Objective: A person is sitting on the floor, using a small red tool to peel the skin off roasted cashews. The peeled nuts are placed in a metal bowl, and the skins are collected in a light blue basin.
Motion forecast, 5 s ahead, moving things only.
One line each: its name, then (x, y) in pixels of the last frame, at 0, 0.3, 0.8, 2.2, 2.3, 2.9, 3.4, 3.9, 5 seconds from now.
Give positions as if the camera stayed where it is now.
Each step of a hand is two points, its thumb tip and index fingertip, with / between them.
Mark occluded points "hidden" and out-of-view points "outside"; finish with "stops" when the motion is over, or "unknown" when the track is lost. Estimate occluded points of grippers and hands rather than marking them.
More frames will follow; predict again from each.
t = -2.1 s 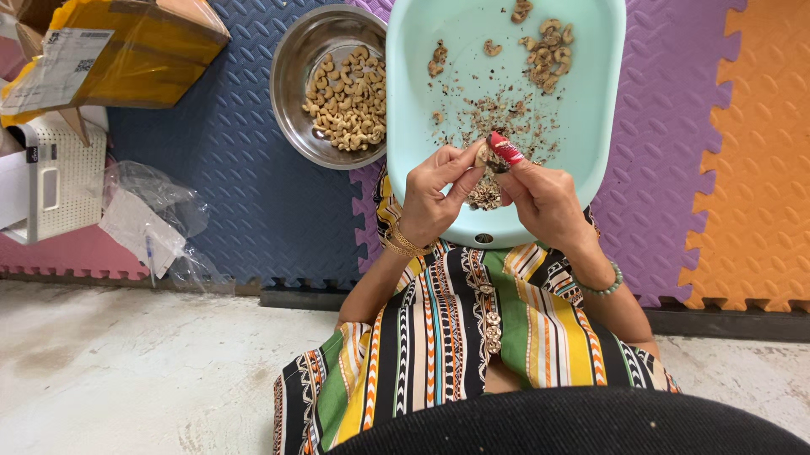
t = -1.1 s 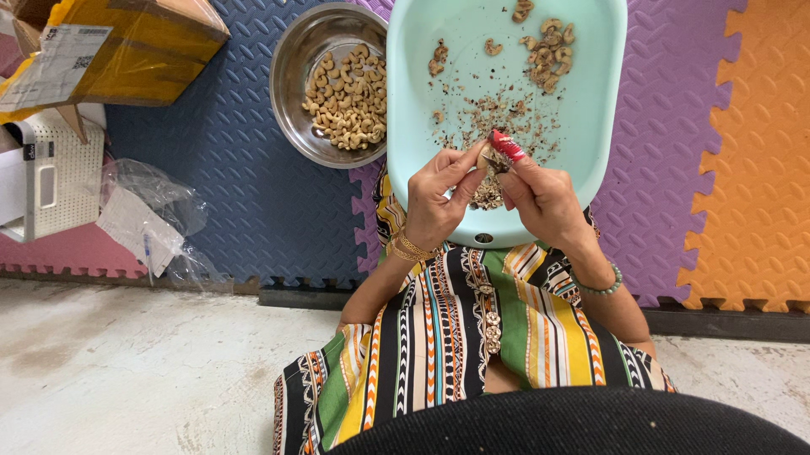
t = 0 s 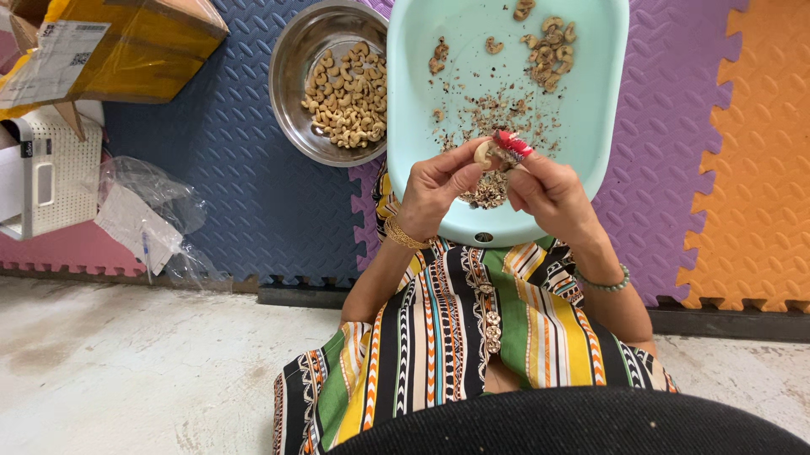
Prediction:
right hand: (512, 173)/(500, 143) (511, 175)/(503, 143) (509, 172)/(501, 139) (510, 174)/(499, 141) (510, 173)/(500, 138) (513, 171)/(498, 161) (513, 172)/(503, 143) stops

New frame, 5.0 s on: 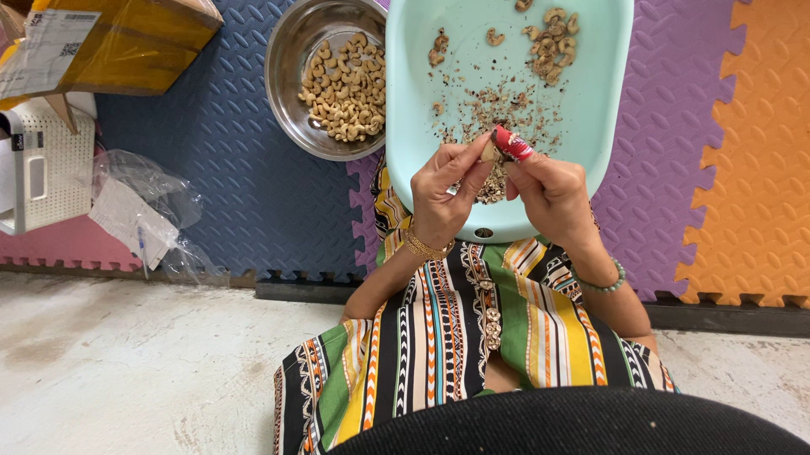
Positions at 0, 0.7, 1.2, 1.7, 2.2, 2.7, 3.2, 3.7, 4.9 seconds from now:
small red peeling tool: (510, 144) (511, 142) (510, 139) (523, 136) (515, 142) (513, 143) (502, 150) (562, 150) (544, 143)
cashew nut: (489, 150) (489, 148) (485, 147) (482, 145) (487, 148) (489, 148) (484, 146) (389, 124) hidden
left hand: (487, 166)/(484, 137) (486, 164)/(483, 135) (481, 162)/(480, 132) (471, 158)/(481, 127) (469, 159)/(483, 134) (473, 158)/(484, 134) (475, 155)/(484, 132) (383, 132)/(378, 112) (369, 308)/(362, 305)
right hand: (511, 165)/(501, 140) (511, 161)/(500, 132) (507, 163)/(500, 129) (531, 161)/(516, 129) (503, 175)/(502, 131) (508, 169)/(507, 135) (518, 166)/(500, 154) (562, 175)/(557, 145) (542, 157)/(534, 168)

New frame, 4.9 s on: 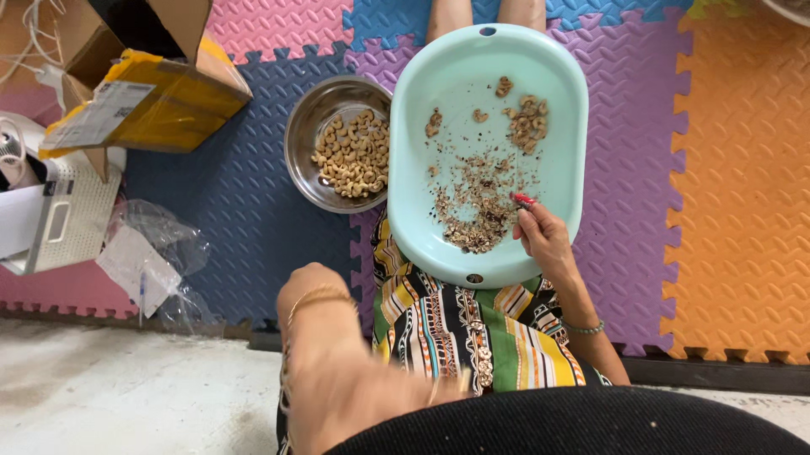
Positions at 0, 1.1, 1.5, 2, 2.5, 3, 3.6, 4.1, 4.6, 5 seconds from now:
small red peeling tool: (523, 201) (520, 206) (524, 198) (516, 185) (511, 193) (511, 201) (499, 209) (504, 204) (510, 204) (506, 193)
cashew nut: (510, 112) (513, 107) (508, 126) (496, 170) (508, 188) (490, 200) (486, 205) (480, 195) (474, 189) (483, 192)
left hand: (370, 324)/(364, 322) (496, 127)/(513, 110) (493, 140)/(498, 123) (480, 175)/(492, 159) (490, 207)/(499, 175) (480, 219)/(486, 188) (483, 224)/(483, 192) (475, 202)/(483, 185) (465, 193)/(469, 176) (470, 195)/(480, 177)
right hand: (521, 212)/(515, 222) (518, 219)/(510, 212) (523, 210)/(512, 223) (509, 208)/(507, 175) (511, 215)/(497, 190) (506, 230)/(499, 191) (499, 228)/(490, 218) (502, 224)/(493, 197) (505, 221)/(503, 210) (504, 217)/(498, 185)

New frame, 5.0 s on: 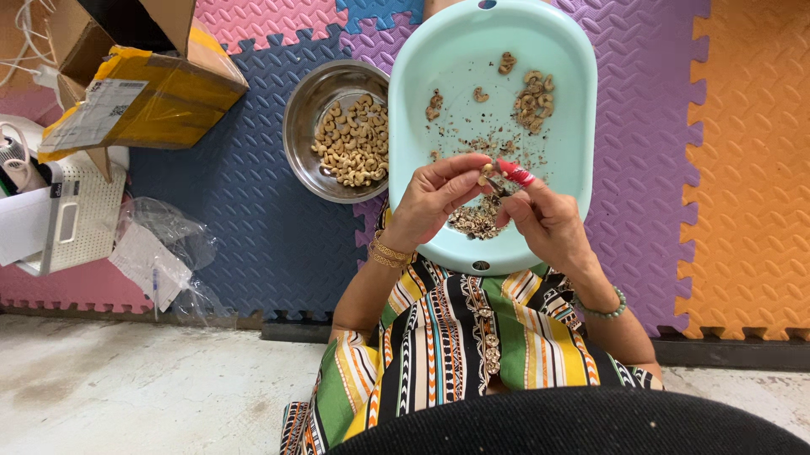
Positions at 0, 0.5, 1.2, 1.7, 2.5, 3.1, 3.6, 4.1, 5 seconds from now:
right hand: (511, 198)/(505, 165) (509, 202)/(499, 169) (513, 199)/(498, 184) (505, 203)/(497, 169) (511, 197)/(498, 182) (504, 196)/(494, 181) (506, 199)/(499, 172) (508, 197)/(497, 180) (508, 195)/(499, 166)

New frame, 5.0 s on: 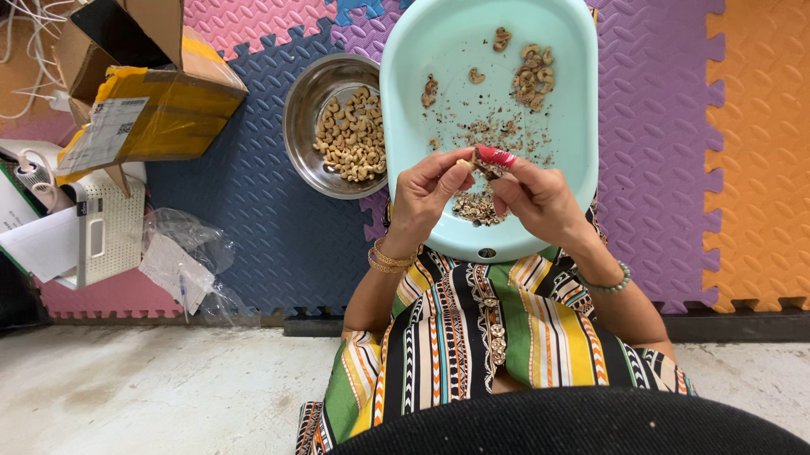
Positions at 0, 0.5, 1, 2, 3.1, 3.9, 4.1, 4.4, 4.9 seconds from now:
small red peeling tool: (494, 158) (493, 157) (495, 155) (494, 160) (495, 164) (497, 168) (492, 175) stops
left hand: (463, 169)/(471, 149) (464, 169)/(470, 150) (457, 164)/(467, 150) (464, 169)/(468, 151) (472, 172)/(470, 142) (471, 193)/(465, 155) stops
right hand: (496, 182)/(484, 152) (497, 180)/(483, 152) (498, 179)/(484, 150) (497, 184)/(484, 152) (505, 186)/(486, 164) (498, 197)/(483, 163) (495, 200)/(483, 168) (494, 198)/(482, 172) (492, 193)/(480, 180)

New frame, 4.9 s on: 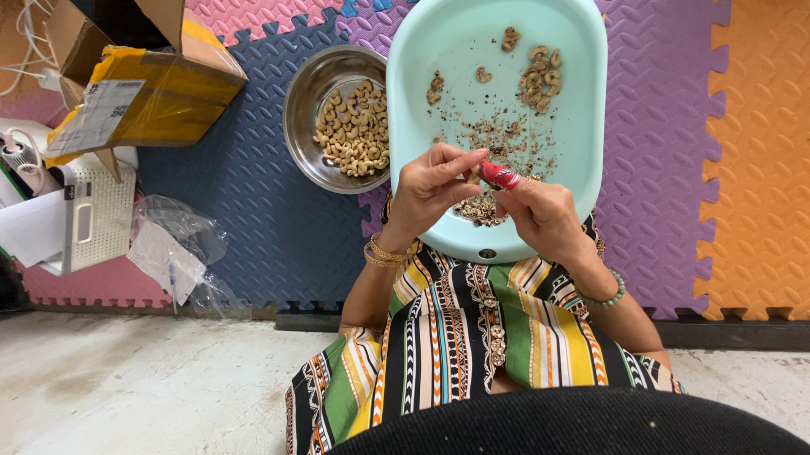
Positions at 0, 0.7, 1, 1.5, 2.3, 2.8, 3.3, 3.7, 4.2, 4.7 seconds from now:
small red peeling tool: (497, 176) (498, 173) (498, 175) (493, 171) (493, 172) (497, 169) (493, 169) (506, 157) (497, 169) (495, 167)
cashew nut: (472, 174) (472, 175) (475, 175) (472, 167) (471, 166) (473, 169) (473, 169) (478, 165) (474, 156) (474, 156)
left hand: (478, 188)/(480, 152) (475, 191)/(477, 153) (471, 186)/(478, 154) (473, 189)/(469, 153) (471, 186)/(468, 152) (465, 177)/(473, 151) (466, 173)/(472, 151) (467, 171)/(476, 148) (468, 160)/(474, 144) (467, 159)/(469, 143)
right hand: (501, 194)/(490, 181) (501, 194)/(490, 170) (499, 190)/(487, 179) (493, 197)/(483, 177) (493, 191)/(481, 170) (499, 191)/(487, 162) (495, 187)/(483, 167) (511, 180)/(493, 152) (496, 191)/(486, 164) (495, 189)/(487, 167)

